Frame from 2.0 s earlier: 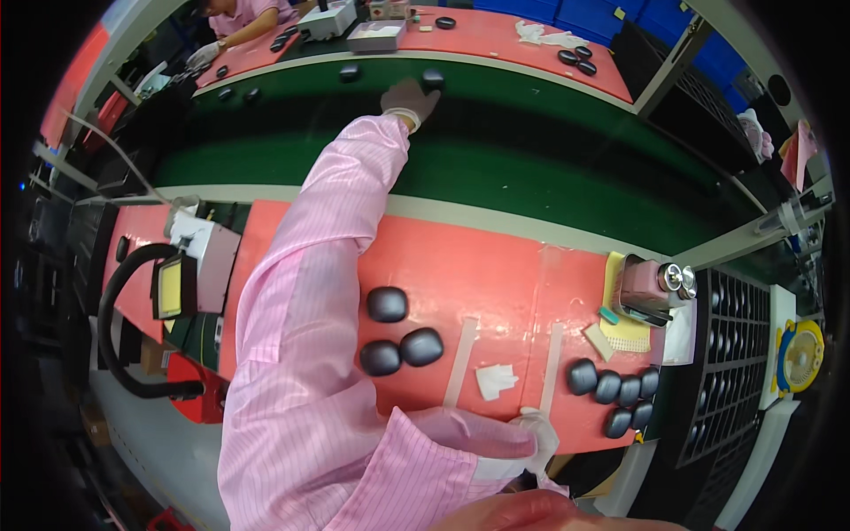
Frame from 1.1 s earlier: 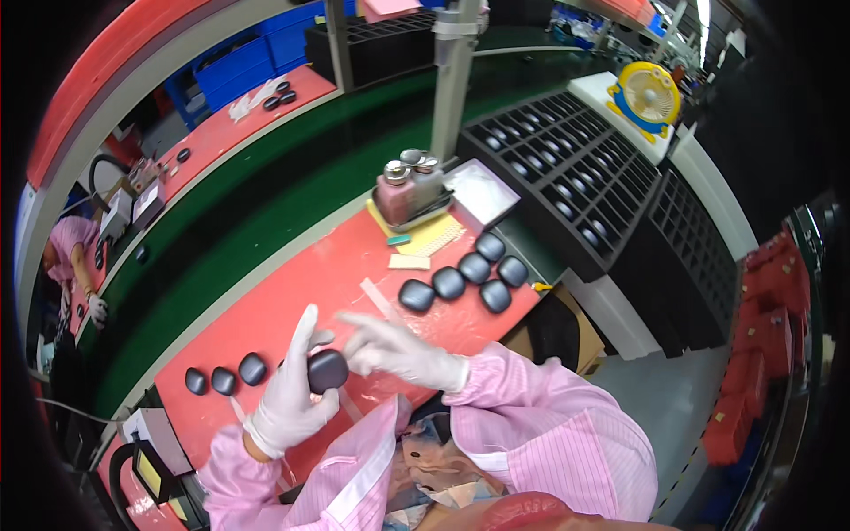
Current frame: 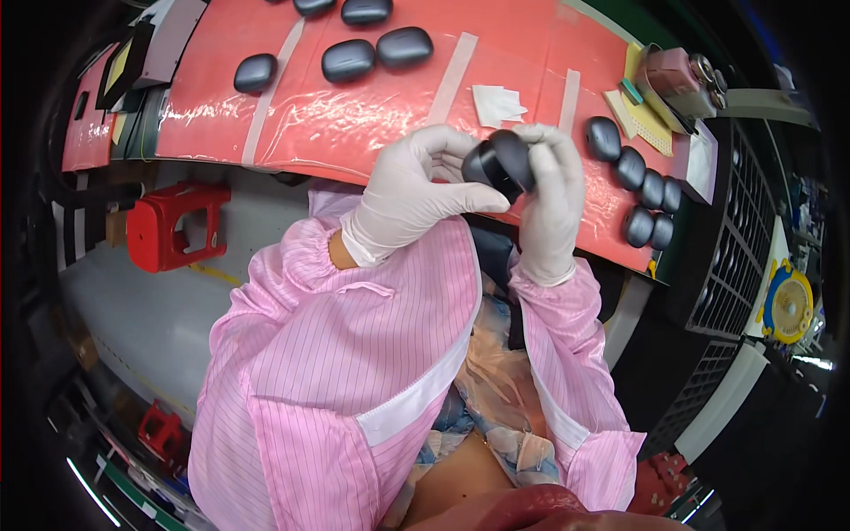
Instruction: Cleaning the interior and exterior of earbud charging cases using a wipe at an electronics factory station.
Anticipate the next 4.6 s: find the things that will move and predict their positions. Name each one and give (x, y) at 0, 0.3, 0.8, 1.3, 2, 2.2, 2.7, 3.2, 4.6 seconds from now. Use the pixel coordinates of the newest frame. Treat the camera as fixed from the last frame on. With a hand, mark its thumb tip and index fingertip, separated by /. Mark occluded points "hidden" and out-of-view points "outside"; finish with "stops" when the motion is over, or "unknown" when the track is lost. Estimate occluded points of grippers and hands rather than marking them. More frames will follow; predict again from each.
dark gray earbud charging case: (499, 166) (486, 159) (326, 189) (174, 190) (322, 153) (344, 151) (355, 156) (366, 145) (355, 151)
small white cleaning wipe: (498, 105) (498, 105) (477, 91) (484, 109) (357, 138) (426, 112) (437, 129) (389, 153) (388, 191)
left hand: (498, 198)/(487, 158) (496, 192)/(474, 156) (315, 188)/(383, 166) (158, 189)/(172, 176) (289, 111)/(344, 96) (326, 98)/(395, 93) (306, 132)/(386, 102) (321, 129)/(396, 98) (288, 126)/(391, 95)
right hand: (536, 151)/(520, 124) (529, 157)/(523, 117) (483, 109)/(487, 87) (499, 126)/(483, 101) (395, 145)/(355, 130) (444, 137)/(423, 115) (440, 145)/(420, 143) (405, 173)/(390, 152) (409, 204)/(389, 194)

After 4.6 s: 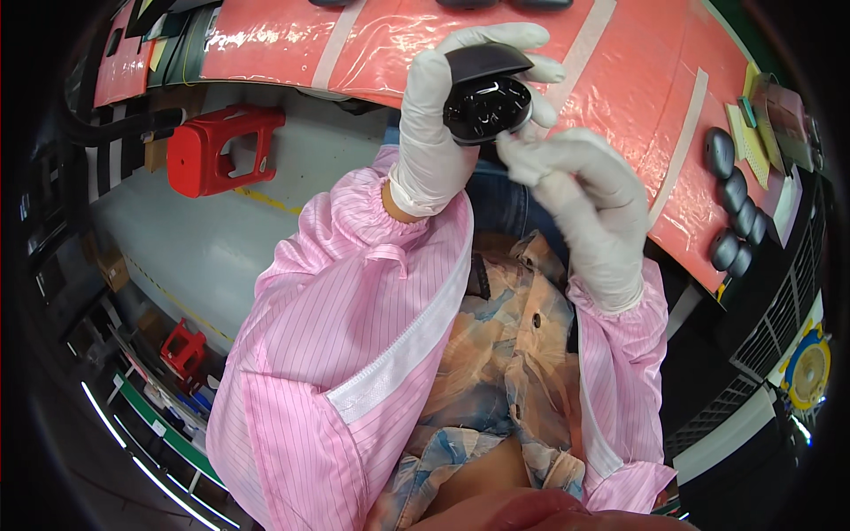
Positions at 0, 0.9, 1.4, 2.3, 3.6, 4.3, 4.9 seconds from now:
dark gray earbud charging case: (486, 96) (492, 75) (525, 66) (534, 112) (557, 121) (589, 133) (610, 180)
small white cleaning wipe: (519, 155) (519, 117) (510, 106) (575, 120) (610, 78) (643, 116) (643, 116)
left hand: (398, 45)/(529, 38) (411, 28)/(509, 30) (478, 36)/(532, 38) (494, 37)/(572, 91) (548, 95)/(594, 108) (593, 152)/(590, 144) (584, 235)/(594, 181)
right hand: (540, 177)/(517, 159) (531, 139)/(509, 118) (514, 135)/(511, 112) (600, 145)/(594, 123) (592, 178)/(626, 88) (580, 171)/(624, 105) (678, 169)/(624, 140)

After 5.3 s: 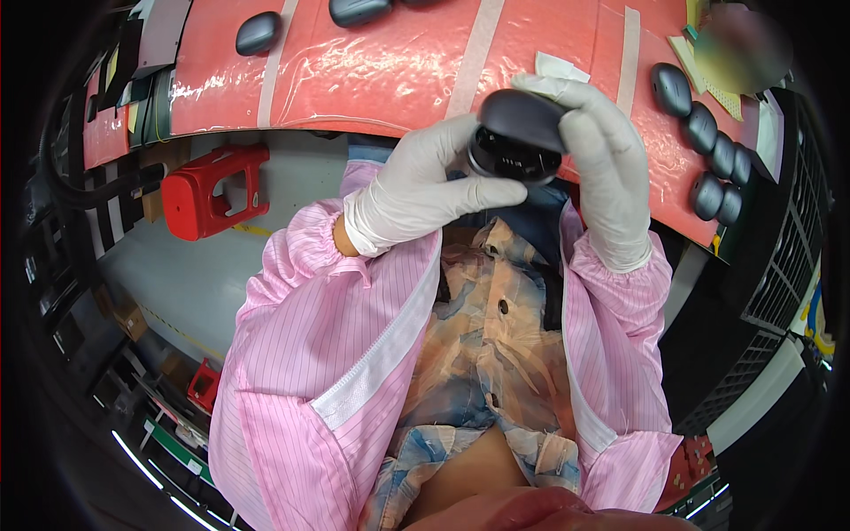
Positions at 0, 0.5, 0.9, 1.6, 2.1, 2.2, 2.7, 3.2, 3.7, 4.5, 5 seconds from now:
dark gray earbud charging case: (518, 137) (493, 122) (641, 152) (686, 179) stops
dark gray earbud charging case: outside outside outside (528, 44) (547, 106) (540, 110) (502, 120) (377, 88) (222, 150) (110, 306) (363, 0)
small white cleaning wipe: (560, 69) (560, 69) (560, 69) (560, 69) (560, 69) (560, 69) (560, 69) (560, 69) (560, 69) (550, 95) hidden
left hand: (517, 196)/(523, 139) (521, 173)/(484, 36) (506, 104)/(505, 38) (528, 47)/(525, 18) (532, 153)/(518, 102) (527, 150)/(510, 101) (489, 173)/(466, 108) (375, 144)/(358, 88) (194, 158)/(208, 147) (125, 240)/(123, 208) outside
right hand: (554, 123)/(527, 94) (531, 144)/(599, 72) (632, 160)/(657, 137) (607, 124)/(622, 83) (604, 95)/(563, 70) (583, 98)/(556, 69) (550, 61)/(522, 40) (368, 45)/(359, 50) (405, 111)/(395, 102) (561, 103)/(557, 85) unknown

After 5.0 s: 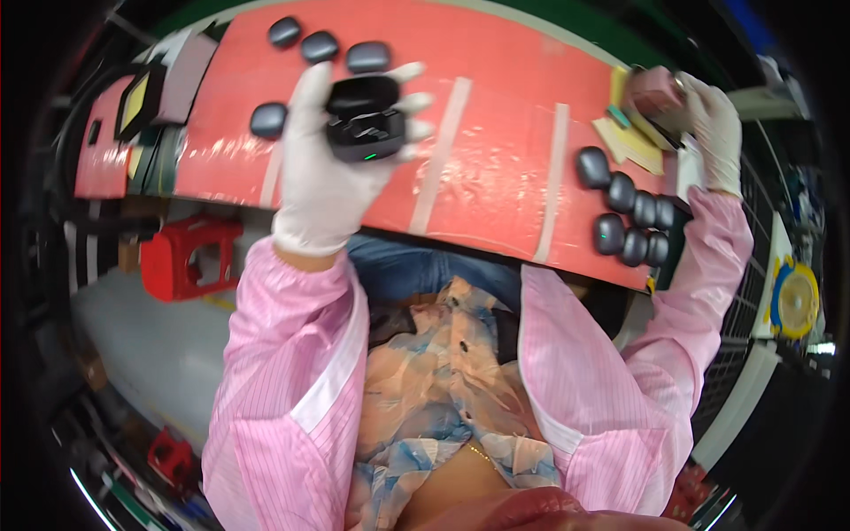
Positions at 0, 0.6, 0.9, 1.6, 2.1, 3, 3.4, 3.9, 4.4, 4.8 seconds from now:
dark gray earbud charging case: (364, 119) (401, 174) (393, 181) (384, 190) (395, 172) (390, 177) (387, 164) (381, 165) (331, 189) (245, 226)
small white cleaning wipe: (685, 82) (453, 160) (435, 179) (436, 182) (393, 207) (422, 192) (424, 180) (391, 190) (349, 215) (412, 181)
left hand: (311, 68)/(406, 72) (410, 169)/(416, 115) (402, 188)/(404, 115) (343, 172)/(408, 135) (361, 168)/(420, 139) (412, 188)/(397, 132) (416, 182)/(387, 120) (347, 148)/(383, 114) (333, 202)/(330, 141) (215, 227)/(237, 214)
right hand: (690, 87)/(686, 75) (484, 172)/(454, 152) (460, 190)/(437, 179) (456, 186)/(443, 170) (406, 209)/(396, 198) (405, 209)/(413, 209) (403, 206)/(414, 207) (407, 209)/(385, 194) (355, 220)/(348, 217) (412, 190)/(400, 176)

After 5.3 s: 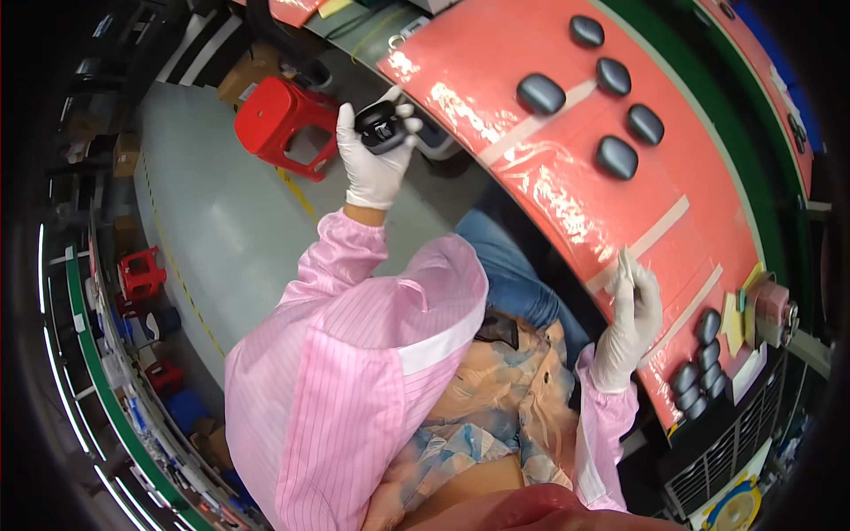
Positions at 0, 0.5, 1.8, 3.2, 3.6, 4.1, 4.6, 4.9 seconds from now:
dark gray earbud charging case: (380, 127) (581, 216) (600, 272) (594, 254) (598, 275) (603, 282) (602, 274) (611, 257)
small white cleaning wipe: (624, 263) (559, 259) (619, 273) (605, 275) (619, 260) (650, 278) (644, 276) (662, 275)
left hand: (342, 106)/(396, 94) (542, 203)/(597, 173) (619, 251)/(623, 243) (593, 188)/(620, 241) (610, 217)/(623, 275) (618, 225)/(636, 274) (602, 205)/(637, 269) (620, 245)/(638, 238)
right hand: (623, 275)/(624, 254) (554, 262)/(552, 243) (621, 283)/(619, 271) (613, 283)/(611, 272) (626, 275)/(622, 264) (653, 293)/(662, 275) (641, 289)/(646, 275) (649, 290)/(655, 276)

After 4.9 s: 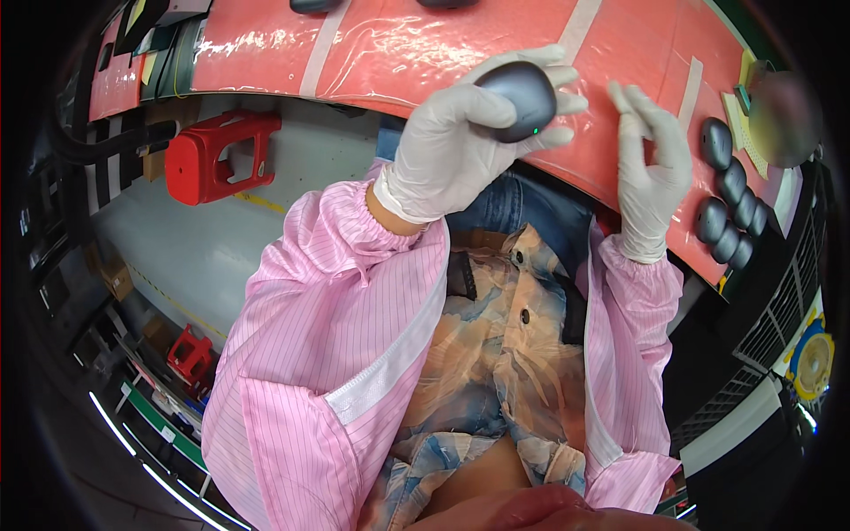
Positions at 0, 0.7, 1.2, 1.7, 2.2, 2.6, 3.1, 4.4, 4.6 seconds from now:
dark gray earbud charging case: (514, 101) (512, 104) (517, 113) (510, 114) (502, 97) (505, 96) (527, 113) (670, 186) (695, 197)
small white cleaning wipe: (619, 96) (566, 83) (613, 51) (605, 52) (547, 75) (616, 46) (624, 52) stops
left hand: (501, 79)/(553, 60) (487, 67)/(547, 81) (488, 67)/(574, 81) (498, 65)/(562, 82) (525, 135)/(490, 11) (543, 111)/(486, 23) (536, 153)/(530, 21) (584, 163)/(595, 109) (571, 126)/(585, 78)
right hand: (612, 122)/(612, 101) (560, 113)/(539, 84) (546, 136)/(558, 40) (587, 104)/(593, 49) (563, 110)/(536, 88) (602, 83)/(604, 43) (573, 71)/(571, 72) (667, 192)/(692, 173) (671, 187)/(698, 160)

